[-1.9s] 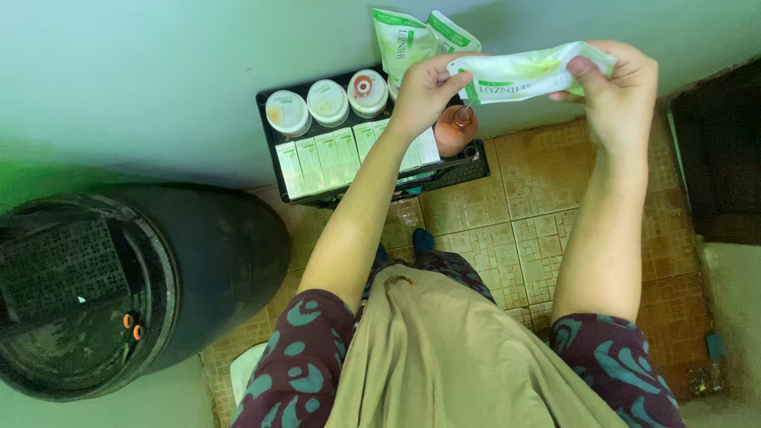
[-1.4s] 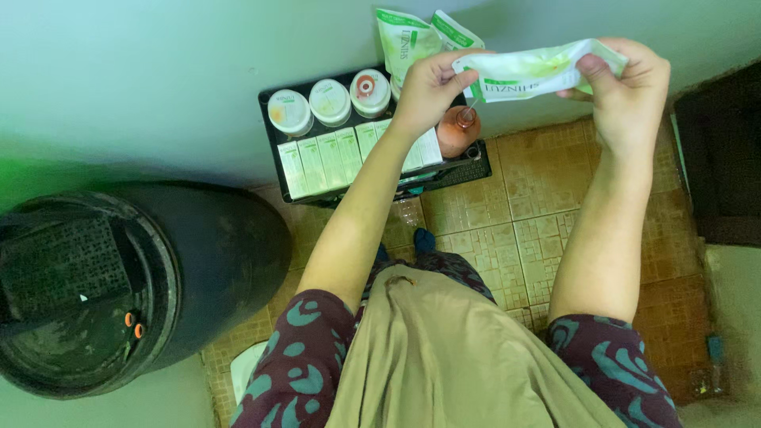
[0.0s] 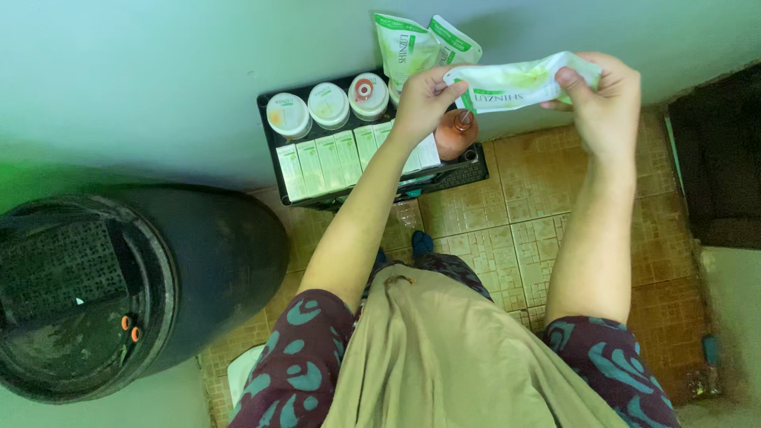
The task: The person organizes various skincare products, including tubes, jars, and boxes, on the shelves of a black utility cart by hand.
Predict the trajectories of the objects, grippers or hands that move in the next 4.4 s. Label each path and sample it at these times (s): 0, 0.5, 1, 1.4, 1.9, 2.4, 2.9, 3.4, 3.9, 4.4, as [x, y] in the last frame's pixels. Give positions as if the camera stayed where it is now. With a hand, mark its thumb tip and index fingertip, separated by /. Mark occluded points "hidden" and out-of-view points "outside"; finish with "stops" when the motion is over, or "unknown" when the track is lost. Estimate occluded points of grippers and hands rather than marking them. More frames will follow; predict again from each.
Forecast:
right hand: [562, 67]/[560, 58] [584, 52]/[563, 61] [556, 73]/[553, 65] stops

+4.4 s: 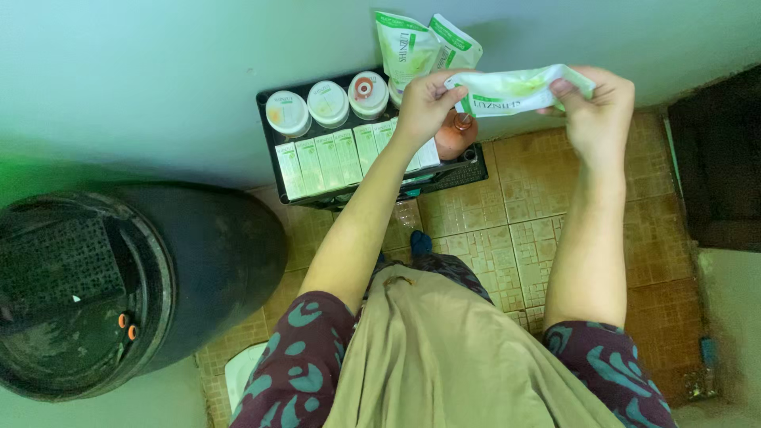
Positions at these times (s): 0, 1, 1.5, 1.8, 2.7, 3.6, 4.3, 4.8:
right hand: [554, 75]/[549, 70] [554, 75]/[550, 69] [550, 77]/[546, 74] [573, 73]/[568, 66] [562, 67]/[560, 63] [555, 71]/[553, 67] [560, 78]/[556, 61] [550, 95]/[558, 64]

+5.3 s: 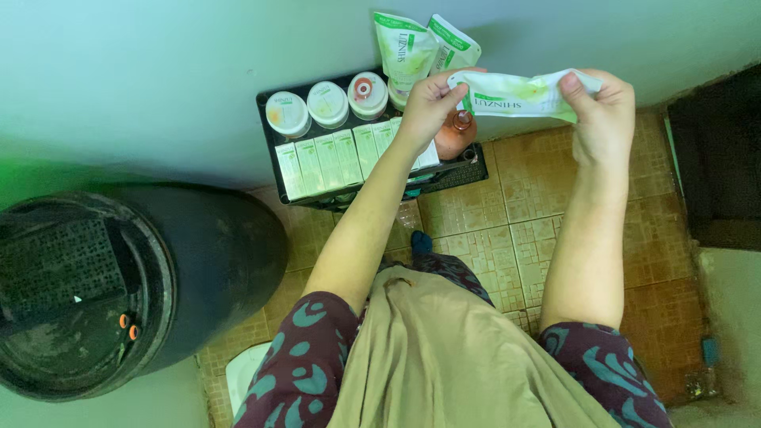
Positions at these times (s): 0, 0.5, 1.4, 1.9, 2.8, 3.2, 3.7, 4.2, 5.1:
right hand: [565, 74]/[564, 73] [565, 82]/[569, 70] [564, 84]/[570, 69] [562, 76]/[566, 65] [558, 76]/[561, 66] [555, 78]/[558, 68] [554, 75]/[555, 68] [552, 78]/[557, 69] [547, 83]/[551, 75]

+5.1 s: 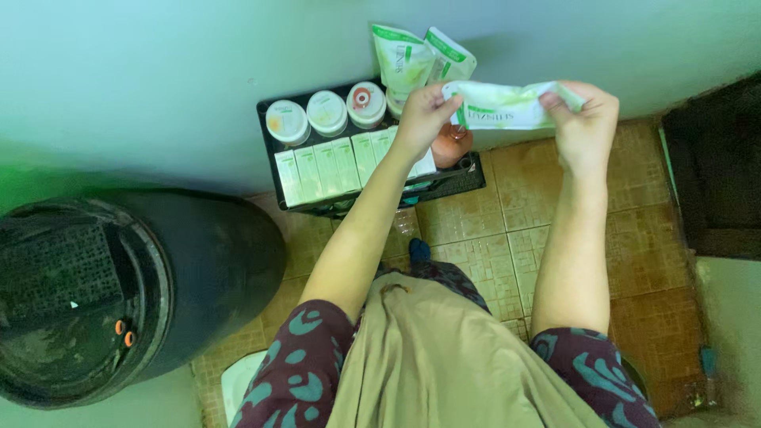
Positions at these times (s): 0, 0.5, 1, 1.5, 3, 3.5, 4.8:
white and green Shinzui refill pouch: [511, 105] [512, 106] [520, 107] [518, 105] [529, 96] [527, 96] [519, 102]
left hand: [462, 96]/[470, 89] [463, 98]/[472, 91] [467, 98]/[476, 88] [467, 96]/[477, 83] [471, 89]/[484, 73] [471, 89]/[485, 72] [469, 92]/[482, 78]
right hand: [542, 92]/[545, 85] [544, 94]/[546, 85] [554, 96]/[555, 89] [550, 94]/[552, 88] [562, 86]/[568, 80] [561, 86]/[566, 82] [553, 89]/[556, 82]

